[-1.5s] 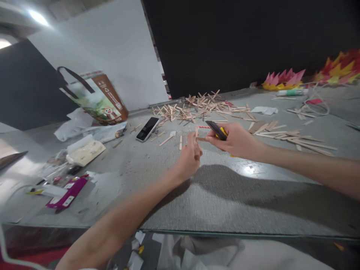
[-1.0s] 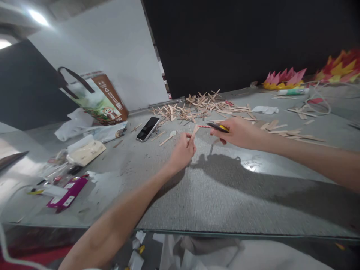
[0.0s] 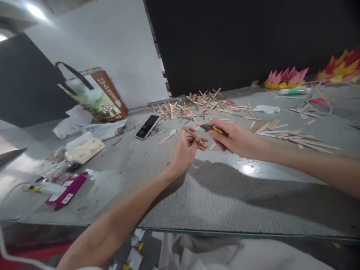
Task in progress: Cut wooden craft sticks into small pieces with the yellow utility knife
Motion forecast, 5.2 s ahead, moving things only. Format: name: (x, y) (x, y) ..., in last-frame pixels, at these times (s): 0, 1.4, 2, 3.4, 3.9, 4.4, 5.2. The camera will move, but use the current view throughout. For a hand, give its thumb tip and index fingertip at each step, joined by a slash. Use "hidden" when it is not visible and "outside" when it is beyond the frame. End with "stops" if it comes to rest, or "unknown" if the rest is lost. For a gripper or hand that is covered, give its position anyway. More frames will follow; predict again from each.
yellow and black utility knife: (218, 133) (213, 144) (216, 144) (220, 134) (219, 134) (217, 138) (220, 150)
wooden craft stick: (194, 137) (197, 138) (197, 138) (200, 125) stops
left hand: (204, 134)/(195, 133) (204, 144)/(202, 133) (203, 144)/(200, 133) (199, 133)/(200, 143) (199, 135)/(201, 143) (193, 142)/(199, 143) (199, 135)/(201, 143)
right hand: (209, 132)/(207, 134) (210, 145)/(206, 147) (207, 143)/(209, 152) (209, 132)/(208, 137) (210, 134)/(204, 131) (208, 135)/(209, 142) (203, 134)/(206, 142)

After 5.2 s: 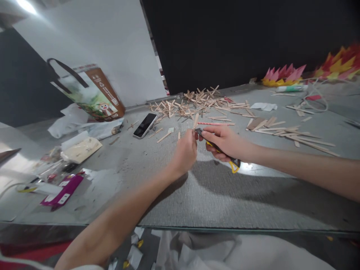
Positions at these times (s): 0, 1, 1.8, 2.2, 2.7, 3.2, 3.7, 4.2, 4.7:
yellow and black utility knife: (217, 148) (208, 131) (214, 140) (216, 148) (218, 154) (216, 138) (218, 138) (216, 136) (223, 128)
wooden craft stick: (196, 124) (199, 123) (199, 128) (197, 125) (200, 126) (201, 127) (201, 127) (202, 127) (206, 133)
left hand: (196, 133)/(198, 141) (195, 137)/(198, 141) (192, 143)/(198, 143) (196, 137)/(199, 141) (198, 138)/(200, 142) unknown
right hand: (200, 132)/(203, 140) (215, 136)/(206, 131) (203, 136)/(209, 144) (201, 134)/(201, 142) (203, 135)/(205, 143) (207, 136)/(197, 128) (205, 136)/(201, 137) (204, 133)/(206, 137) (204, 123)/(211, 128)

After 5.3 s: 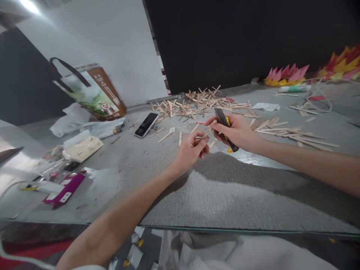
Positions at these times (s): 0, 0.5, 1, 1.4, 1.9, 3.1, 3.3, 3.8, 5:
yellow and black utility knife: (226, 128) (221, 133) (217, 129) (214, 138) (210, 138) (212, 139) (212, 140) (208, 141) (215, 139)
wooden craft stick: (206, 133) (196, 130) (190, 130) (195, 132) (198, 133) (199, 137) (199, 138) (200, 138) (196, 134)
left hand: (212, 136)/(207, 141) (201, 127)/(200, 135) (199, 128)/(196, 131) (204, 135)/(197, 124) (205, 140)/(202, 130) (208, 142)/(202, 135) (203, 144)/(204, 136) (205, 142)/(203, 136) (204, 136)/(196, 132)
right hand: (210, 123)/(206, 126) (206, 132)/(208, 136) (208, 130)/(207, 131) (210, 138)/(209, 142) (212, 141)/(210, 143) (212, 141)/(210, 146) (213, 142)/(211, 146) (215, 147)/(209, 143) (204, 137)/(208, 145)

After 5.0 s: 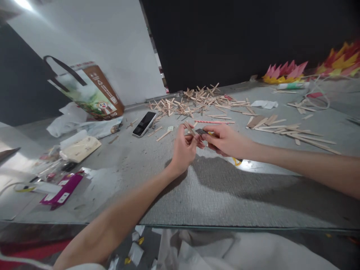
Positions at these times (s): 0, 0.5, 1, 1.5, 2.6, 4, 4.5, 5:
yellow and black utility knife: (213, 137) (212, 139) (208, 140) (222, 147) (217, 125) (207, 141) (211, 140) (217, 139)
left hand: (201, 135)/(193, 130) (201, 137)/(195, 131) (199, 140)/(198, 132) (199, 139)/(197, 133) (208, 137)/(198, 130) (205, 139)/(202, 135) (205, 140)/(201, 134) (195, 130)/(188, 130)
right hand: (201, 136)/(206, 144) (204, 138)/(205, 144) (207, 143)/(205, 145) (201, 140)/(205, 144) (205, 128)/(208, 131) (214, 148)/(205, 145) (210, 142)/(206, 150) (209, 140)/(198, 133)

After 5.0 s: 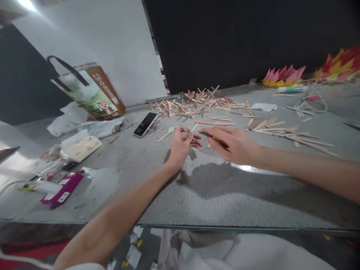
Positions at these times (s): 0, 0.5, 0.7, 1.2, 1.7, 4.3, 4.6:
wooden craft stick: (190, 133) (184, 133) (185, 134) (184, 134) (181, 133) hidden (204, 144)
left hand: (196, 131)/(189, 131) (188, 129)/(190, 132) (186, 131)/(188, 132) (188, 132)/(187, 132) (183, 128)/(185, 130) (208, 140)/(209, 147) (205, 147)/(210, 145)
right hand: (210, 141)/(199, 134) (211, 140)/(206, 134) (211, 139)/(207, 135) (211, 140)/(207, 135) (211, 139)/(208, 136) (206, 146)/(205, 144) (207, 143)/(205, 140)

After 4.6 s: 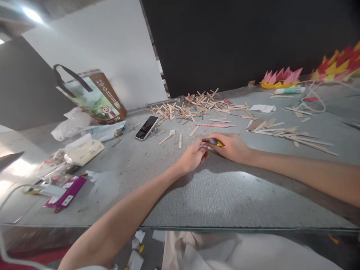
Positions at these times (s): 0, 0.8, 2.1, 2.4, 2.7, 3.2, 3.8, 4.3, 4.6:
yellow and black utility knife: (217, 143) (213, 148) (211, 150) (211, 150) (211, 150) (213, 147) (217, 148) (217, 147) (218, 140)
wooden craft stick: (205, 146) (202, 148) (200, 150) (200, 151) (201, 151) (201, 149) (199, 138) (194, 137) (205, 138)
left hand: (206, 149)/(210, 146) (202, 150)/(209, 142) (200, 156)/(212, 143) (199, 156)/(213, 143) (201, 155)/(212, 144) (202, 153)/(212, 143) (197, 139)/(201, 138) (196, 138)/(196, 137) (203, 145)/(205, 142)
right hand: (208, 145)/(206, 142) (215, 143)/(208, 143) (212, 145)/(211, 146) (211, 145)/(211, 147) (211, 146)/(211, 148) (210, 146)/(210, 145) (210, 149)/(210, 146) (211, 148)/(210, 146) (212, 140)/(204, 129)

